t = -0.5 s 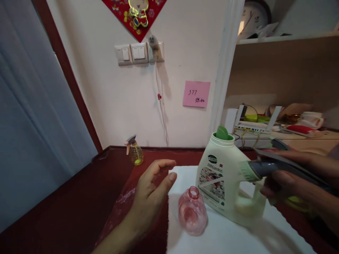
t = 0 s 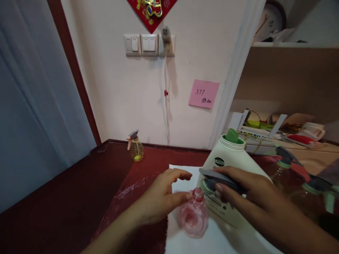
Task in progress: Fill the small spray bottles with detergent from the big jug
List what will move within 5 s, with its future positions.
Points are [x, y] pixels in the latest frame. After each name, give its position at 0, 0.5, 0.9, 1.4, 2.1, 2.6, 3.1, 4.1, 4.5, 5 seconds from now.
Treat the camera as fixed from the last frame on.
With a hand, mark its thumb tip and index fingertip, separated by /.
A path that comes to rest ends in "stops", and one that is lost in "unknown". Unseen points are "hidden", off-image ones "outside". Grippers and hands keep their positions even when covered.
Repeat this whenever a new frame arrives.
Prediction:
pink spray bottle body: [194, 214] [194, 219] [193, 220] [198, 215] [202, 213] [201, 213] [203, 215] [205, 215] [206, 216] [201, 216]
gray and green spray head: [217, 181] [202, 187] [200, 186] [203, 187] [195, 190] [192, 193] [191, 192] [188, 193] stops
left hand: [193, 195]/[193, 177] [204, 213]/[200, 193] [204, 198]/[202, 193] [202, 197]/[201, 192] [199, 192]/[195, 183] [201, 195]/[189, 180] [198, 192]/[192, 182] [203, 190]/[194, 186] [205, 193]/[194, 183] [196, 192]/[190, 185]
right hand: [216, 183]/[210, 182] [202, 190]/[202, 196] [200, 189]/[199, 196] [215, 191]/[204, 185] [214, 193]/[201, 175] [209, 189]/[195, 177] [210, 188]/[196, 176] [207, 187]/[197, 177] [207, 187]/[197, 176] [208, 187]/[198, 175]

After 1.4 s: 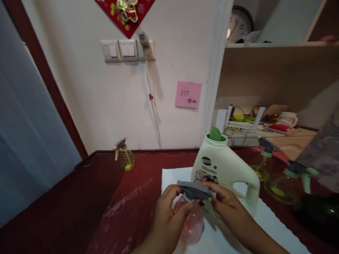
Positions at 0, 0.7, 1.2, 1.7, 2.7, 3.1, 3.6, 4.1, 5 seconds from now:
pink spray bottle body: [191, 222] [195, 219] [195, 219] [196, 220] stops
gray and green spray head: [194, 190] [194, 193] [192, 196] stops
left hand: [194, 201]/[193, 196] [190, 197]/[187, 187] [192, 199]/[181, 185] [189, 197]/[184, 186] [194, 194]/[186, 190] [196, 197]/[186, 187] [188, 197]/[183, 189] [191, 195]/[186, 189] [195, 199]/[184, 184]
right hand: [205, 193]/[195, 188] [203, 196]/[188, 180] [199, 193]/[183, 183] [199, 191]/[184, 181] [196, 191]/[185, 183] [196, 191]/[185, 182] [197, 191]/[186, 179] [196, 192]/[185, 183] [195, 192]/[184, 183]

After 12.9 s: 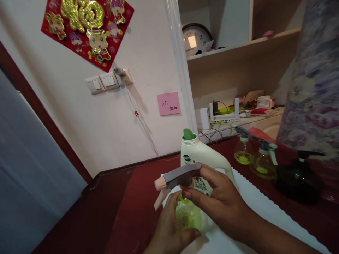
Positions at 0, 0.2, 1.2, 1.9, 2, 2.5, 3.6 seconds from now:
gray and peach spray head: [179, 176] [179, 175] [183, 154] [193, 147] [195, 147] [199, 146] [137, 175]
left hand: [202, 232]/[188, 191] [199, 228]/[186, 190] [171, 209]/[169, 187] [152, 187]/[155, 183] [152, 187]/[154, 184] [154, 182]/[157, 179] [140, 183]/[140, 184]
right hand: [185, 188]/[184, 185] [184, 186]/[182, 184] [182, 168]/[181, 161] [190, 157]/[190, 152] [192, 157]/[191, 152] [195, 159]/[191, 155] [203, 196]/[193, 196]

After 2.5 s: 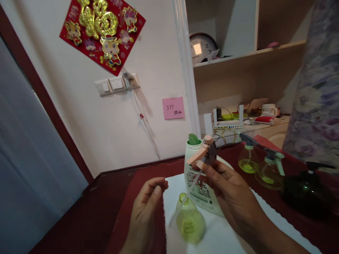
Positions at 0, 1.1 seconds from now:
gray and peach spray head: [207, 152] [141, 178]
left hand: [160, 186]/[162, 182] [144, 186]/[144, 186]
right hand: [202, 165]/[197, 160] [208, 203]/[197, 203]

